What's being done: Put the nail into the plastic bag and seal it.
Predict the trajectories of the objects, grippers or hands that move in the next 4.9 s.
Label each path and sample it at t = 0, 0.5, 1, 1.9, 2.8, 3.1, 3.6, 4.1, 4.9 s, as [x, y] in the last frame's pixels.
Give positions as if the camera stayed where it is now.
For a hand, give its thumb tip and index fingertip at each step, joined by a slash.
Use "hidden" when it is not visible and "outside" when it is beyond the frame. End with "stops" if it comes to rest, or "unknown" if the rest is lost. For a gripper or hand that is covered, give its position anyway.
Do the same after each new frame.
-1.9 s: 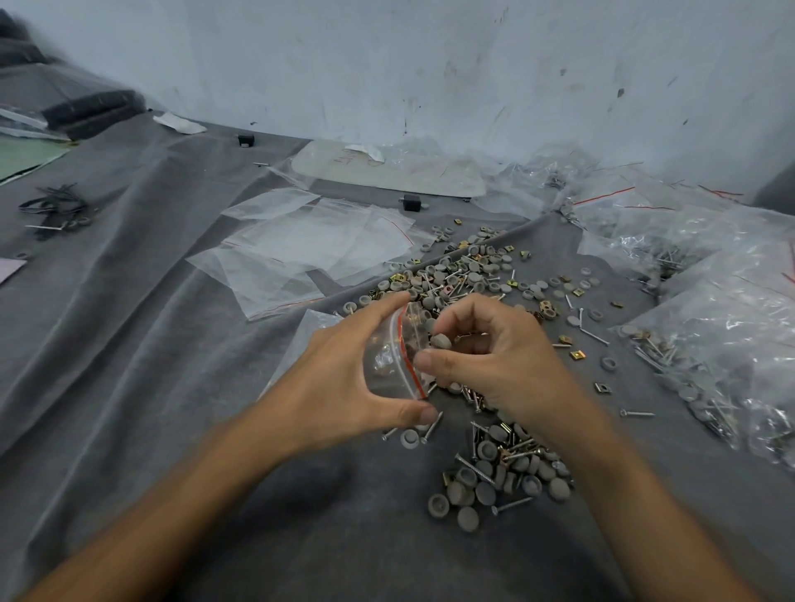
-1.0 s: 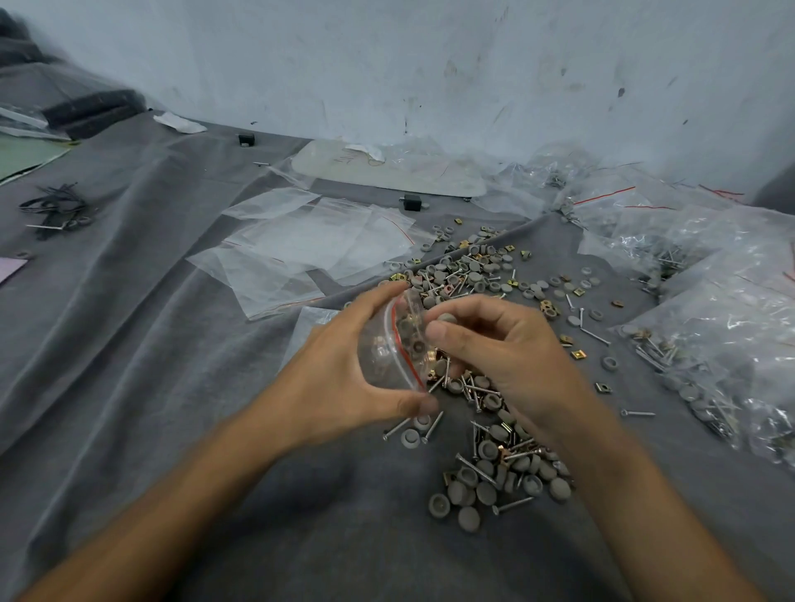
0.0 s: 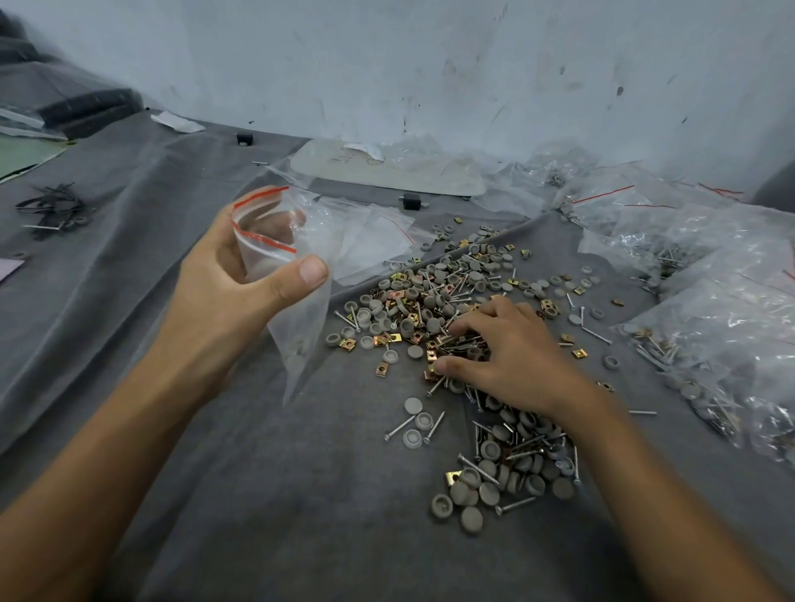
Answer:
clear zip bag with red strip: [288, 276] [283, 274] [290, 281] [388, 329] [378, 314] stops
left hand: [316, 258]/[288, 194] [307, 252]/[288, 201] [316, 263]/[298, 214] [436, 409]/[408, 260] [430, 380]/[392, 254] [430, 379]/[393, 256] [428, 376]/[390, 255] stops
right hand: [434, 359]/[446, 329] [453, 360]/[466, 343] [452, 362]/[470, 366] [479, 297]/[473, 284] [466, 339]/[465, 331] [451, 416]/[460, 368] [456, 388]/[470, 382] [435, 401]/[456, 378] [460, 356]/[471, 368]

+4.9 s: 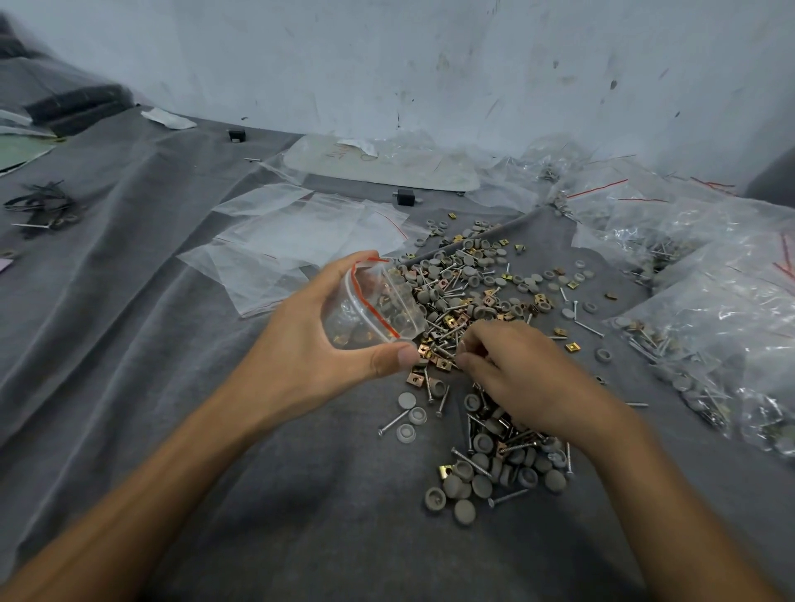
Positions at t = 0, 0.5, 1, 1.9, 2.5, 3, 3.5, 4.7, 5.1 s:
clear zip bag with red strip: [369, 308] [383, 326] [380, 319] [373, 312] [389, 332] [385, 340] [359, 298] [368, 306] [368, 307]
silver nail: hidden hidden hidden hidden [461, 300] [404, 313] hidden hidden hidden
left hand: [418, 365]/[383, 252] [436, 392]/[400, 260] [429, 382]/[394, 261] [423, 374]/[389, 255] [440, 405]/[404, 263] [444, 401]/[412, 266] [408, 359]/[375, 240] [414, 366]/[381, 247] [417, 366]/[380, 248]
right hand: [453, 351]/[464, 362] [431, 330]/[437, 336] [450, 319]/[445, 304] [415, 387]/[418, 369] [467, 308]/[472, 316] [412, 315]/[401, 296] [429, 372]/[434, 355] [430, 364]/[416, 346] [429, 365]/[423, 352]

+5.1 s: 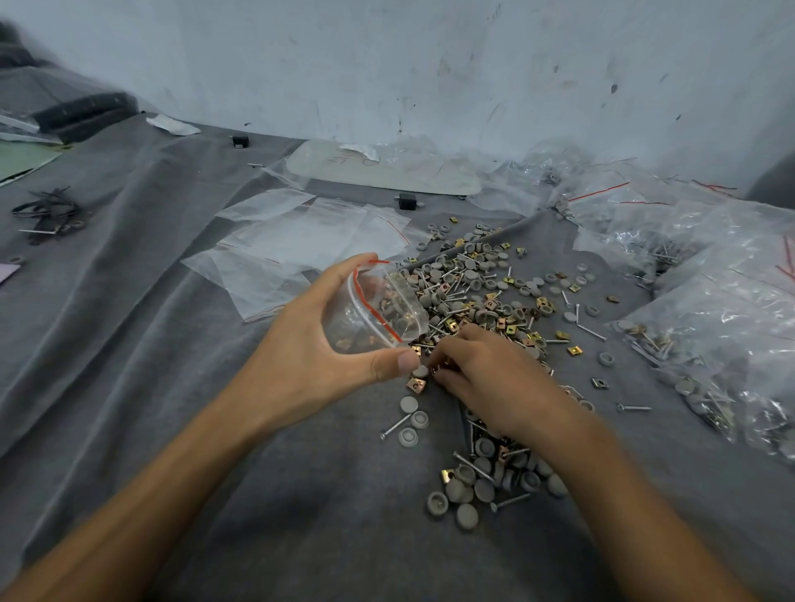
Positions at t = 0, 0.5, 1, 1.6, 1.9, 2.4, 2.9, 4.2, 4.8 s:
clear zip bag with red strip: [370, 312] [371, 310] [390, 333] [392, 336] [391, 337] [392, 335] [379, 317] [379, 318] [383, 322]
silver nail: hidden hidden [445, 295] [427, 299] [420, 305] hidden hidden hidden hidden
left hand: [419, 370]/[382, 253] [418, 370]/[379, 252] [442, 402]/[414, 272] [444, 402]/[421, 276] [439, 402]/[415, 276] [442, 401]/[414, 273] [426, 378]/[392, 259] [428, 378]/[389, 258] [431, 383]/[398, 264]
right hand: [431, 368]/[425, 355] [434, 368]/[433, 360] [453, 300]/[452, 301] [437, 311]/[435, 298] [429, 314]/[428, 305] [450, 292]/[441, 290] [421, 376]/[403, 372] [463, 299]/[450, 293] [449, 295]/[446, 288]

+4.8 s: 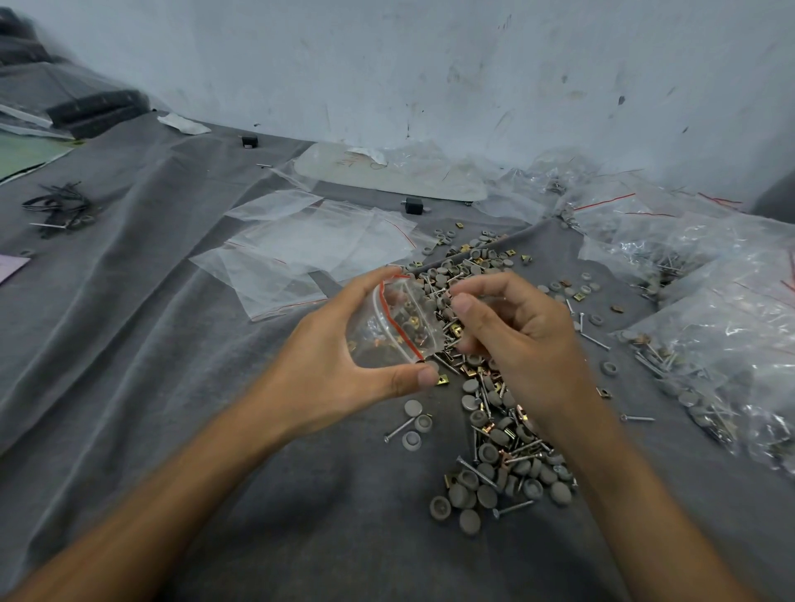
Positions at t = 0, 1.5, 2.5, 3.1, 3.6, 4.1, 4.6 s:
clear zip bag with red strip: [391, 325] [395, 356] [437, 311] [438, 375] [429, 385] [434, 386] [446, 378]
left hand: [438, 387]/[408, 268] [453, 410]/[438, 283] [350, 278]/[359, 273] [395, 321]/[398, 323] [404, 330]/[409, 320] [413, 329]/[410, 322] [402, 324]/[402, 314]
right hand: [457, 300]/[455, 293] [424, 353]/[402, 333] [458, 269]/[442, 280] [417, 341]/[414, 293] [421, 336]/[423, 337] [420, 326]/[423, 329] [434, 329]/[436, 323]

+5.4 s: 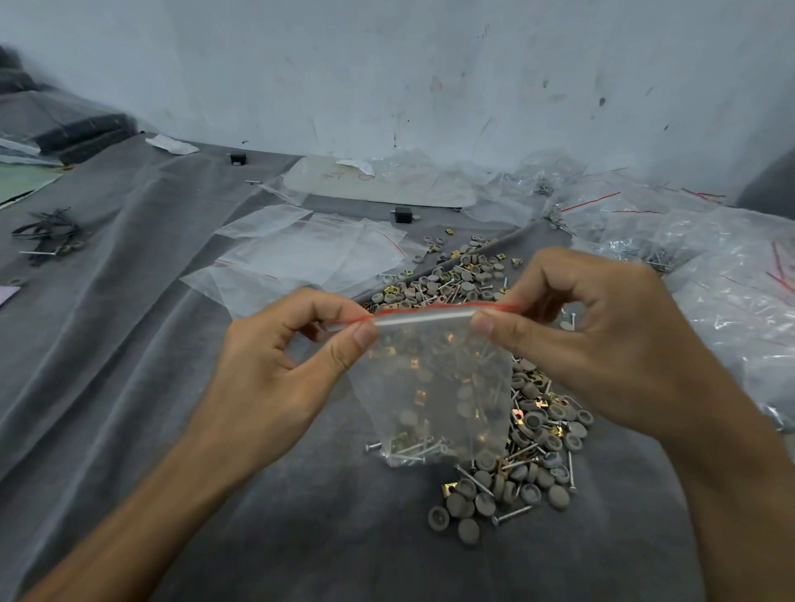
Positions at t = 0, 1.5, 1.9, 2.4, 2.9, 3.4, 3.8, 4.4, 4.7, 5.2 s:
clear zip bag with red strip: [435, 385] [735, 318] stops
clear zip bag with red strip: hidden hidden hidden [355, 254] [357, 254] [353, 247] [444, 323] [441, 329] [438, 324] [420, 323]
left hand: [370, 326]/[368, 327] [316, 305]/[313, 309] [345, 327]/[350, 333] [334, 282]/[329, 271] [340, 274]/[336, 280] [331, 230]/[334, 242] [408, 349]/[401, 355] [376, 358]/[368, 359] [377, 350]/[359, 351] [360, 322]/[379, 335]
right hand: [479, 325]/[496, 323] [713, 313]/[731, 305] [629, 301]/[643, 293] [550, 303]/[535, 294] [537, 309]/[520, 301] [531, 307]/[514, 300] [504, 280]/[470, 321] [480, 328]/[473, 347] [485, 336]/[478, 353] [464, 342]/[452, 331]

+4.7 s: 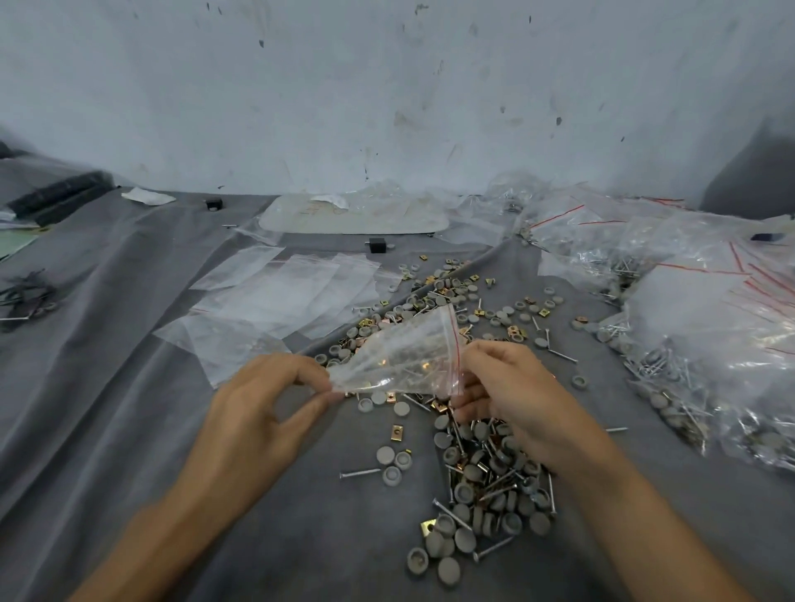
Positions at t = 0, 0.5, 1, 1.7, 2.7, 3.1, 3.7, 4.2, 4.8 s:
clear zip bag with red strip: [405, 357] [386, 359] [353, 408] [337, 442] [345, 441] [351, 438] [345, 423] [346, 424] [341, 414]
round grey plastic cap: hidden hidden hidden hidden [449, 357] [447, 354] [379, 401] hidden hidden
left hand: [343, 391]/[326, 393] [323, 365]/[349, 374] [358, 421]/[316, 317] [378, 507]/[376, 402] [380, 510]/[380, 400] [386, 493]/[380, 375] [388, 460]/[367, 354] [390, 458]/[368, 353] [380, 452]/[361, 349]
right hand: [454, 364]/[449, 382] [432, 373]/[415, 365] [385, 426]/[382, 371] [363, 447]/[344, 427] [449, 359]/[442, 353] [443, 360]/[440, 349] [374, 416]/[357, 388] [391, 391]/[359, 385] [372, 500]/[367, 447]

